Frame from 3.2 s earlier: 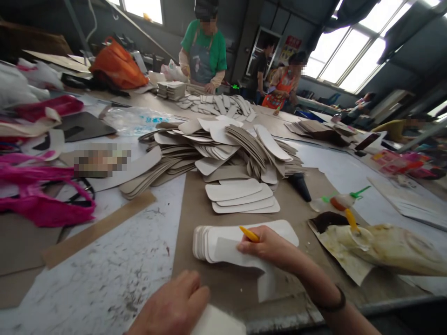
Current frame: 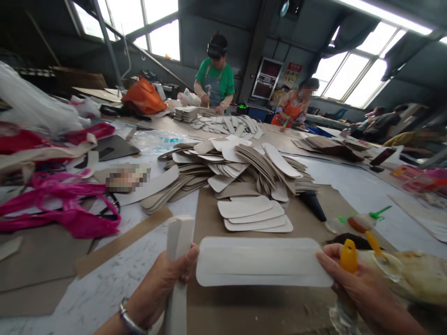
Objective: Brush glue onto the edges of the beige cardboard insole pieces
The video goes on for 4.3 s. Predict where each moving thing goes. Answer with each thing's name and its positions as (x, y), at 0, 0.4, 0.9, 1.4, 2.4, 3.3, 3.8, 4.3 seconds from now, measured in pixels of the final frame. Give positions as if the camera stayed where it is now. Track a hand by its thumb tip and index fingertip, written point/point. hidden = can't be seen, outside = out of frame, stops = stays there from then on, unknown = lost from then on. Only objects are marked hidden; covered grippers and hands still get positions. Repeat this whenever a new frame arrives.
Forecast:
yellow-handled glue brush: (348, 274) (329, 281) (328, 288) (332, 293) (325, 251) (271, 252) (266, 264) (317, 264)
bundle of white strips: (178, 274) (172, 296) (189, 280) (201, 271) (213, 229) (202, 264) (196, 268) hidden
rounded cardboard insole piece: (263, 262) (249, 266) (242, 279) (243, 272) (255, 239) (252, 216) stops
thin white strip: (263, 262) (250, 265) (240, 278) (240, 271) (254, 239) (252, 216) stops
left hand: (200, 246)/(194, 262) (205, 261)/(200, 263) (204, 265)/(205, 262) (213, 259)/(208, 263) (220, 233)/(214, 240) (226, 258)/(215, 260) (221, 264)/(214, 263) unknown
right hand: (316, 251)/(323, 261) (303, 258)/(301, 264) (301, 267)/(303, 276) (312, 262)/(312, 286) (304, 233)/(312, 261) (278, 233)/(264, 244) (257, 254)/(261, 259) (310, 256)/(311, 262)

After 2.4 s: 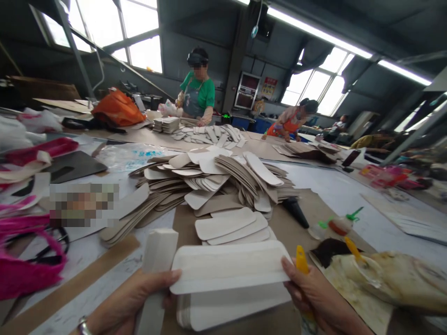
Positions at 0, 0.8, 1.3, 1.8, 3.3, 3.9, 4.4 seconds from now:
yellow-handled glue brush: (303, 274) (246, 285) (242, 300) (297, 291) (248, 317) (306, 307) (273, 330)
bundle of white strips: (155, 284) (156, 321) (156, 323) hidden (163, 318) (170, 300) (170, 299)
rounded cardboard insole piece: (231, 266) (233, 233) stops
thin white strip: (231, 265) (233, 233) stops
left hand: (183, 272)/(179, 279) (195, 299)/(185, 301) (190, 309)/(184, 306) unknown
right hand: (280, 255)/(292, 286) (251, 262)/(240, 273) (230, 290)/(237, 293) (288, 283)/(292, 287) (239, 307)/(237, 310) (296, 298)/(290, 293) (269, 319)/(261, 312)

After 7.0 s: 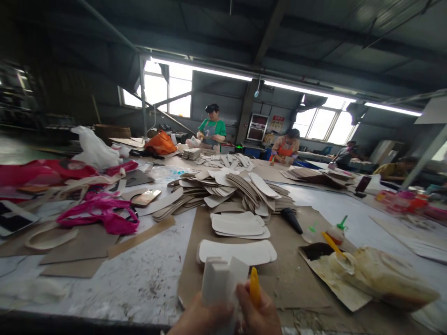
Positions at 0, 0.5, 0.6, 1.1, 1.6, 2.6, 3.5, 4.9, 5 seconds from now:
yellow-handled glue brush: (255, 290) (272, 281) (290, 281) (301, 265) (227, 237) (215, 243) (263, 249) (271, 246) (273, 247)
bundle of white strips: (198, 276) (201, 302) (185, 301) (178, 278) (180, 269) (184, 256) (190, 242) (181, 253) (180, 252)
rounded cardboard insole piece: (236, 253) (236, 253) (236, 253) (236, 253) (236, 253) (234, 253) (228, 259) stops
thin white strip: (236, 288) (251, 292) (272, 297) (289, 281) (222, 253) (231, 263) (228, 259) stops
right hand: (238, 284)/(235, 296) (255, 274)/(251, 285) (272, 274)/(270, 283) (282, 262)/(285, 275) (220, 242)/(228, 247) (212, 248)/(214, 254) (260, 250)/(263, 258) (256, 241)/(265, 259) (258, 241)/(265, 260)

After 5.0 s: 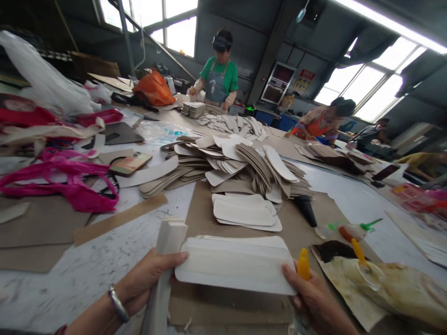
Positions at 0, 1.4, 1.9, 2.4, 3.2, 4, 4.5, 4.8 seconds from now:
yellow-handled glue brush: (303, 274) (410, 275) (398, 275) (362, 292) (243, 251) (290, 259) (275, 274) (235, 268)
bundle of white strips: (163, 272) hidden hidden (180, 266) (180, 257) (184, 250) stops
rounded cardboard insole piece: (236, 266) (242, 210) stops
thin white strip: (236, 266) (242, 210) stops
rounded cardboard insole piece: (241, 242) (241, 242) (241, 242) (241, 242) (241, 242) (236, 256) stops
right hand: (281, 262)/(285, 281) (397, 261)/(394, 269) (385, 267)/(381, 276) (364, 280)/(351, 280) (240, 241)/(239, 248) (283, 254)/(281, 252) (268, 274)/(262, 263) (234, 267)/(228, 264)

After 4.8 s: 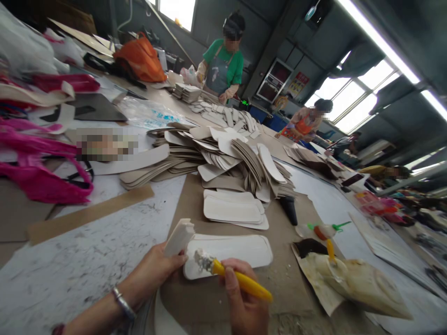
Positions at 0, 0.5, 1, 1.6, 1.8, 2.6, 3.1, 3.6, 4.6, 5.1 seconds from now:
yellow-handled glue brush: (229, 273) (234, 268) (287, 272) (221, 279) (227, 281) (233, 284) (245, 290) (221, 251) (231, 255) (256, 246)
bundle of white strips: (171, 251) (171, 253) (172, 253) (181, 294) (183, 294) (184, 293) (175, 294) (154, 280) (165, 270) (169, 265)
thin white strip: hidden hidden hidden hidden (206, 275) (208, 282) (212, 289) (225, 274) (220, 262) (224, 252)
left hand: (188, 257)/(183, 259) (187, 255)/(182, 258) (187, 254)/(183, 256) (205, 317)/(205, 319) (211, 306)/(213, 298) (210, 283)/(209, 275) (196, 281)/(198, 285) (187, 253)/(176, 263) (191, 251)/(180, 260) (191, 251)/(177, 267)
right hand: (229, 271)/(222, 268) (239, 265)/(232, 263) (282, 269)/(280, 263) (202, 278)/(204, 284) (208, 274)/(208, 291) (220, 262)/(213, 272) (243, 257)/(239, 257) (213, 259)/(222, 267) (229, 260)/(231, 263) (253, 247)/(256, 251)

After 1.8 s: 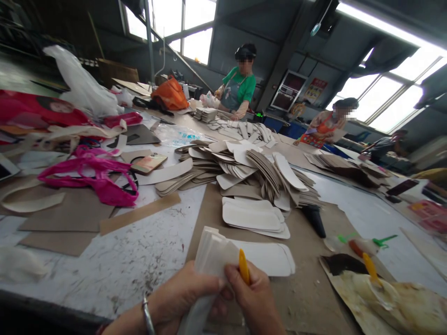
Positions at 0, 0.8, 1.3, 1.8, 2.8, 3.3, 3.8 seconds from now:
yellow-handled glue brush: (244, 274) (251, 282) (262, 288) (239, 251) (249, 259) (275, 253) (291, 264)
bundle of white strips: (207, 277) (207, 282) (200, 280) (183, 267) (191, 262) (194, 259) (196, 254)
rounded cardboard insole piece: (255, 259) (255, 259) (255, 259) (255, 259) (255, 259) (247, 250) (249, 248)
thin white strip: (225, 265) (227, 277) (231, 283) (243, 273) (239, 263) (242, 255) (241, 255)
left hand: (230, 287)/(232, 287) (228, 273)/(229, 272) (217, 269)/(218, 278) (208, 247)/(200, 258) (211, 248)/(203, 257) (212, 248)/(200, 262) (214, 249)/(201, 263)
right hand: (226, 263)/(227, 282) (237, 259)/(232, 271) (259, 256)/(256, 258) (232, 257)/(240, 266) (247, 263)/(249, 267) (272, 254)/(276, 259) (279, 253)/(281, 256)

